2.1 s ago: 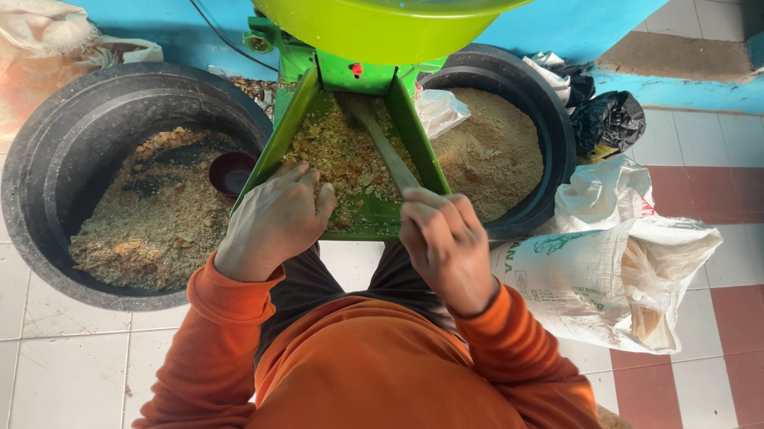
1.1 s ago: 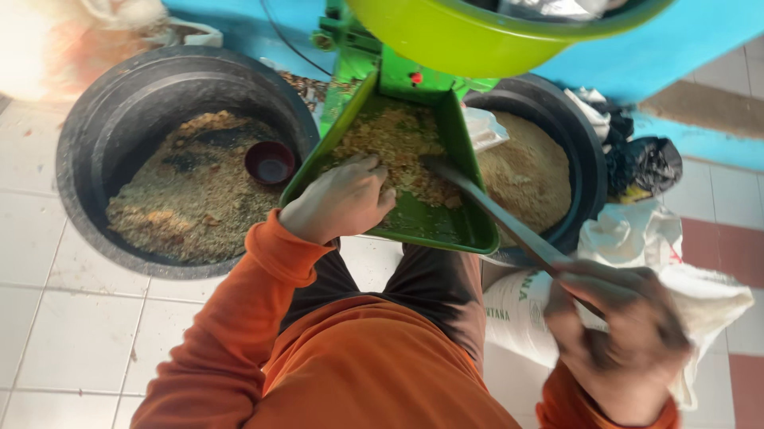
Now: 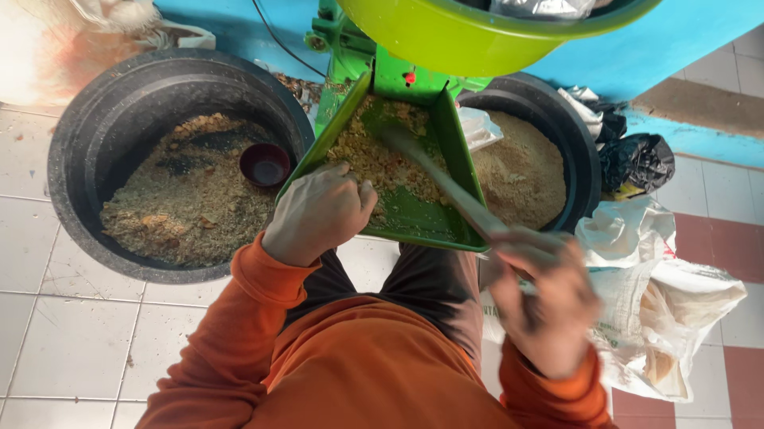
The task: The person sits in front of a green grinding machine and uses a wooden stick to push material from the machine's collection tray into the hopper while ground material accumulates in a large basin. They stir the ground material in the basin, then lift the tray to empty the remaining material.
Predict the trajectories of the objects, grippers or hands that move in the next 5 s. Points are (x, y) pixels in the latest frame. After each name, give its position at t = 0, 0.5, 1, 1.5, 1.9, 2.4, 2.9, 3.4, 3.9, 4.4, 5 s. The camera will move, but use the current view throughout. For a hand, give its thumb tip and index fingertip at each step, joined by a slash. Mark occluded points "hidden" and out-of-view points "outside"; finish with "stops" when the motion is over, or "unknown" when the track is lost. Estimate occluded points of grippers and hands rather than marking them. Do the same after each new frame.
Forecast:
wooden stick: (455, 193) (423, 165) (453, 167) (461, 171) (481, 177) (573, 232) (489, 181) (534, 230) (359, 93) (351, 65) (341, 76)
left hand: (368, 184)/(338, 214) (363, 183)/(342, 204) (367, 187)/(348, 203) (383, 182)/(367, 176) (359, 209)/(362, 211) (394, 160)/(397, 154) (342, 158)/(332, 167) (418, 237)/(431, 178) (403, 112)/(387, 112) (399, 72)/(387, 73) (386, 79)/(381, 83)
right hand: (483, 249)/(499, 249) (430, 219)/(437, 214) (474, 220)/(483, 218) (480, 221)/(488, 217) (507, 225)/(514, 213) (659, 315)/(683, 294) (537, 235)/(551, 225) (599, 257)/(628, 230) (435, 246)/(413, 231) (359, 213)/(329, 199) (356, 186)/(341, 164)

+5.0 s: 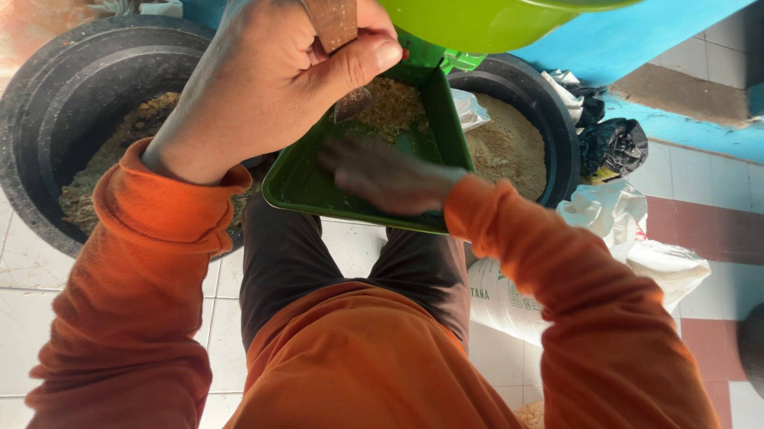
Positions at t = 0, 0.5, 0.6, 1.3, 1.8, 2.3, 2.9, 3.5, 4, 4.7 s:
wooden stick: (339, 45) (338, 73) (344, 74) (321, 82) (425, 134) (450, 156) (466, 169) (444, 145) (434, 163) (443, 146)
left hand: (390, 50)/(383, 56) (385, 84)/(376, 76) (387, 89)/(374, 79) (371, 97)/(359, 84) (427, 146)/(428, 128) (367, 156)/(344, 150) (377, 129)/(368, 130) (348, 158)/(357, 147) (349, 157)/(353, 149) (350, 163)/(349, 158)
right hand: (345, 169)/(328, 146) (374, 185)/(359, 161) (372, 174)/(362, 146) (394, 161)/(395, 142) (445, 194)/(495, 128) (476, 193)/(511, 186) (498, 225)/(529, 225) (454, 203)/(480, 200) (443, 204)/(472, 202) (456, 204)/(476, 202)

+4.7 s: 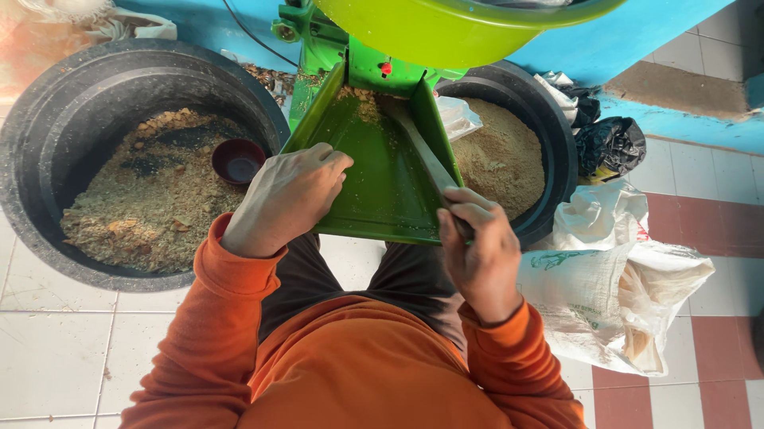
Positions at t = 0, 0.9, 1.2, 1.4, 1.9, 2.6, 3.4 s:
wooden stick: (429, 158) (399, 176) (432, 184) (433, 164) (402, 179) (421, 162) (401, 183)
right hand: (445, 215)/(464, 213) (417, 225)/(440, 217) (443, 225)/(466, 225) (448, 226)/(466, 223) (411, 222)/(429, 220) (425, 210)/(437, 205) (412, 235)/(426, 230)

